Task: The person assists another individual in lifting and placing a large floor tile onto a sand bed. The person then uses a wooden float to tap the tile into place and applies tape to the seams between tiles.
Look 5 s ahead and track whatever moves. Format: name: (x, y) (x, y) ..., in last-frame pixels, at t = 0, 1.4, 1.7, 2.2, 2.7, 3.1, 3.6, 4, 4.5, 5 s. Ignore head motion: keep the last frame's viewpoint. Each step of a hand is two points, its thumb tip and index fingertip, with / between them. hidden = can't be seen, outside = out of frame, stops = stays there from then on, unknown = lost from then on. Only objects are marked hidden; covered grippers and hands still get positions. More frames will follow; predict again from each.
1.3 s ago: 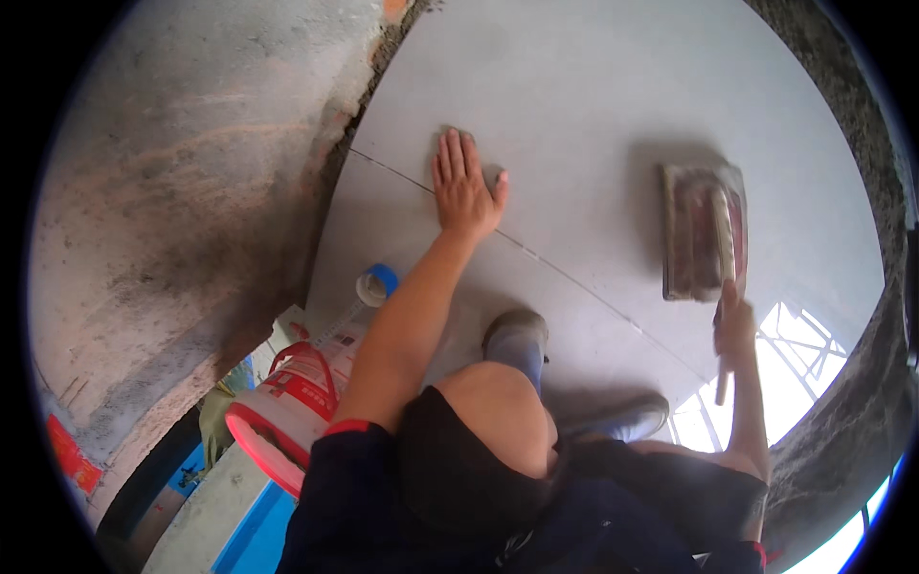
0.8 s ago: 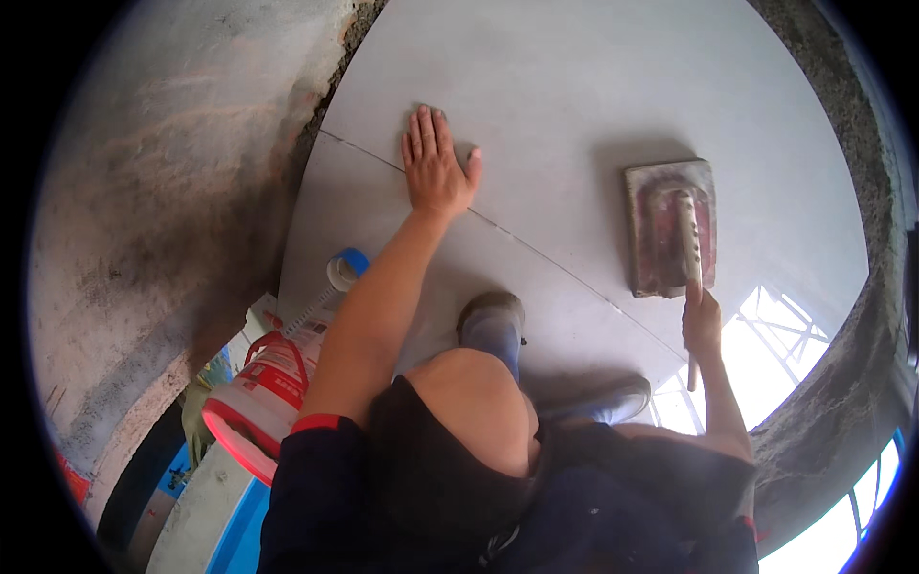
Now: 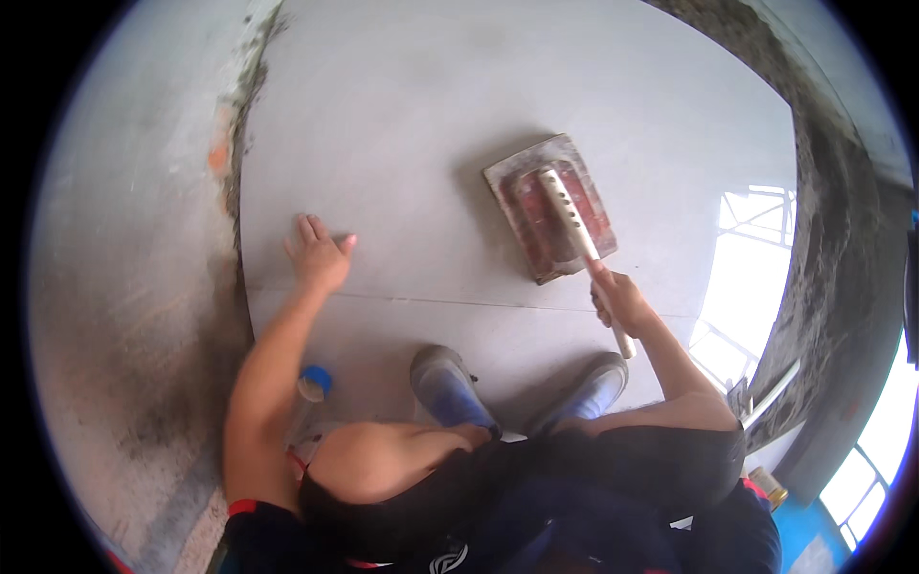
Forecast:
red tile-tapping float with white handle: (554, 212) (697, 46) (708, 88) (686, 42) (732, 137) (811, 164) (832, 150) (864, 125) (837, 85) (797, 57)
left hand: (348, 233)/(313, 210) (499, 68)/(452, 69) (509, 73)/(462, 63) (501, 79)/(456, 68) (491, 82)/(449, 69) (494, 84)/(451, 73) unknown
right hand: (596, 256)/(597, 293) (746, 106)/(741, 130) (736, 128)/(722, 159) (714, 68)/(708, 93) (754, 163)/(736, 185) (804, 185)/(787, 195) (825, 170)/(806, 178) (862, 155)/(845, 163) (845, 126)/(828, 135) (820, 103)/(806, 124)

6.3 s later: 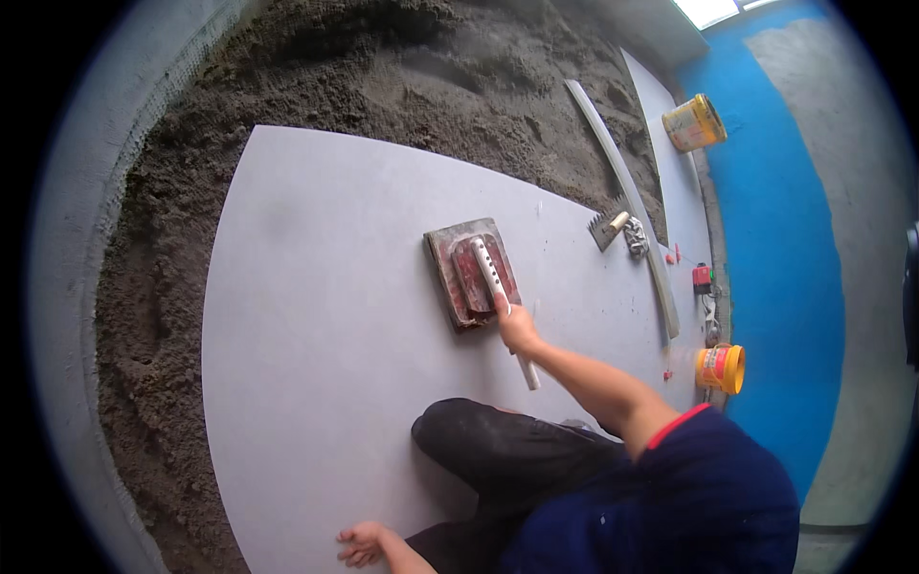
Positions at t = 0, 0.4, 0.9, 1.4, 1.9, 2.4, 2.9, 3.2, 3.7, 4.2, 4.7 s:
red tile-tapping float with white handle: (477, 276) (562, 176) (485, 102) (271, 103) (171, 283) (233, 555) outside outside outside outside outside
left hand: (343, 536)/(343, 559) (334, 540)/(336, 564) (337, 540)/(338, 564) (347, 532)/(345, 555) (350, 539)/(355, 565) (381, 573)/outside outside unknown
right hand: (517, 289)/(517, 314) (582, 248)/(565, 279) (525, 177)/(514, 222) (340, 146)/(355, 173) (254, 301)/(250, 288) (250, 548)/(270, 530) outside outside/(303, 572) outside/(362, 563) outside/(395, 567) outside/(393, 564)

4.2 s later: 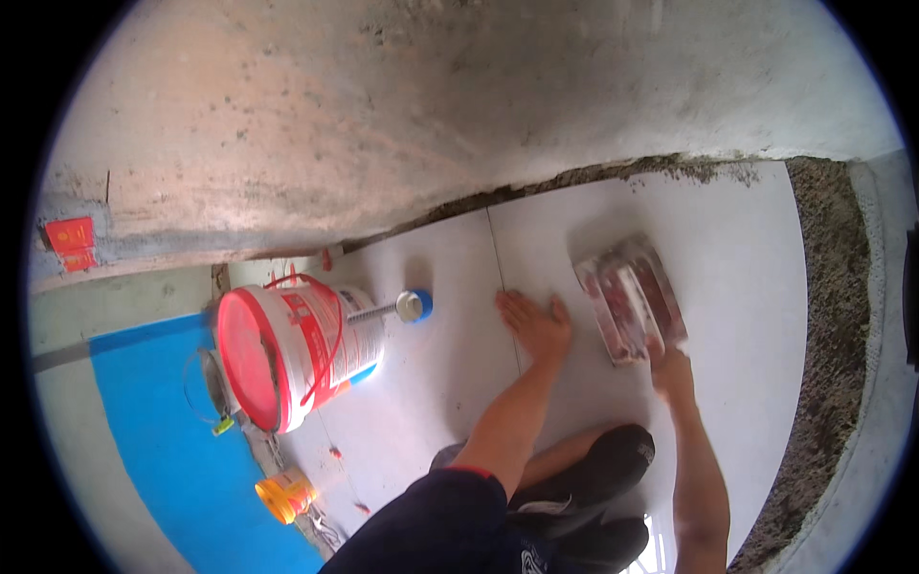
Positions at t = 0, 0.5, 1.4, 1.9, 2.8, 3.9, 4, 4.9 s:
red tile-tapping float with white handle: (632, 301) (634, 303) (751, 334) (761, 334) (734, 533) (624, 474) (686, 526) (626, 484)
left hand: (553, 297)/(510, 287) (553, 302)/(510, 293) (537, 301)/(499, 292) (551, 299)/(512, 287) (528, 350)/(520, 290) (538, 422)/(568, 371) unknown
right hand: (656, 339)/(663, 360) (657, 340)/(664, 358) (752, 366)/(728, 389) (770, 360)/(749, 385) outside (624, 532)/(605, 539) (626, 572)/(613, 565) (626, 526)/(608, 535)

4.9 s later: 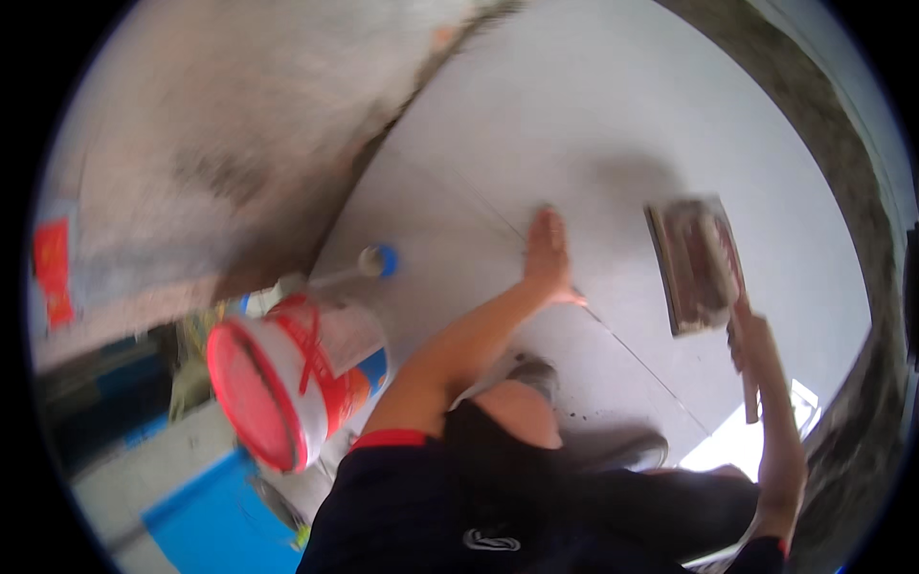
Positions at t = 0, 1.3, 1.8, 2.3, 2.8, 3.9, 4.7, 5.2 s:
red tile-tapping float with white handle: (698, 268) (830, 338) (731, 352) hidden (884, 213) (844, 122) (847, 319) (904, 344)
left hand: (578, 300)/(556, 221) (545, 291)/(521, 210) (545, 264)/(536, 194) (707, 180)/(663, 164) (708, 184)/(673, 165) (701, 182)/(668, 161) (703, 188)/(676, 163) (698, 181)/(671, 156)
right hand: (742, 307)/(736, 339) (848, 384)/(816, 405) (725, 387)/(694, 403) (890, 432)/(875, 410) (887, 280)/(870, 298) (869, 191)/(852, 218) (850, 343)/(833, 354) (885, 365)/(867, 365)

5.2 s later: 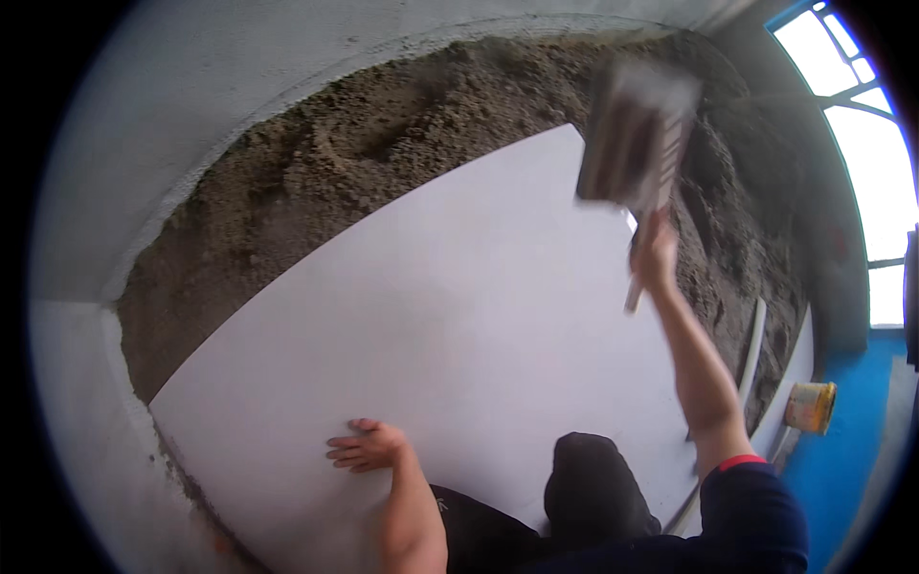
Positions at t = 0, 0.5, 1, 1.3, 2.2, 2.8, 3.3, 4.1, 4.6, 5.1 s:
red tile-tapping float with white handle: (639, 136) (588, 254) (636, 360) (726, 305) (618, 360) (635, 90) (573, 147) (607, 134) (712, 224) (717, 280)
left hand: (352, 425)/(327, 447) (350, 418)/(325, 442) (335, 419)/(312, 441) (336, 420)/(315, 442) (345, 401)/(329, 422) (378, 385)/(345, 402) (391, 382)/(356, 399) (397, 381)/(362, 398) (384, 377)/(348, 395) (379, 374)/(344, 391)
right hand: (648, 208)/(632, 234) (626, 262)/(618, 303) (636, 372)/(624, 403) (717, 384)/(690, 400) (617, 387)/(600, 409) (677, 152)/(656, 192) (613, 160)/(608, 203) (655, 243)/(630, 263) (726, 305)/(700, 327) (716, 342)/(698, 368)

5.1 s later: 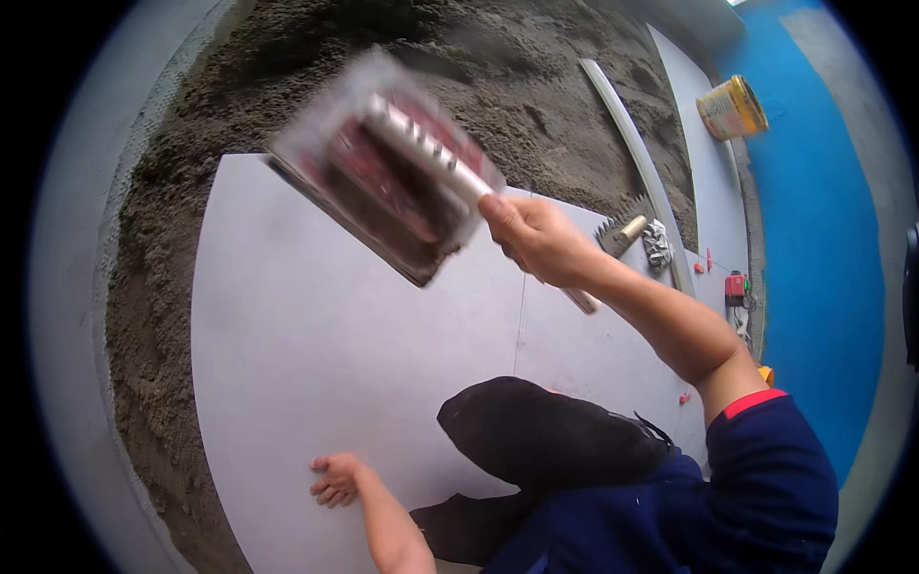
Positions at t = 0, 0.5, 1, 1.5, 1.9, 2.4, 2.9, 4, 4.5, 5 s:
red tile-tapping float with white handle: (391, 165) (452, 291) (457, 293) (457, 293) (446, 278) (443, 306) (429, 391) stops
height gauge ruler with round blue base: hidden hidden hidden outside outside outside hidden (233, 188) (231, 191) (270, 497)
left hand: (313, 466)/(312, 495) (312, 469)/(312, 497) (310, 467)/(311, 494) (358, 468)/(326, 485) outside outside outside (274, 207)/(245, 199) (276, 209)/(247, 202) (315, 489)/(291, 496)
right hand: (489, 211)/(507, 249) (495, 289)/(506, 302) (541, 193)/(535, 191) (526, 184)/(521, 176) (509, 267)/(504, 271) (502, 300)/(507, 289) (461, 328)/(459, 311) (384, 262)/(399, 222) (384, 267)/(397, 226) (383, 253)/(395, 209)

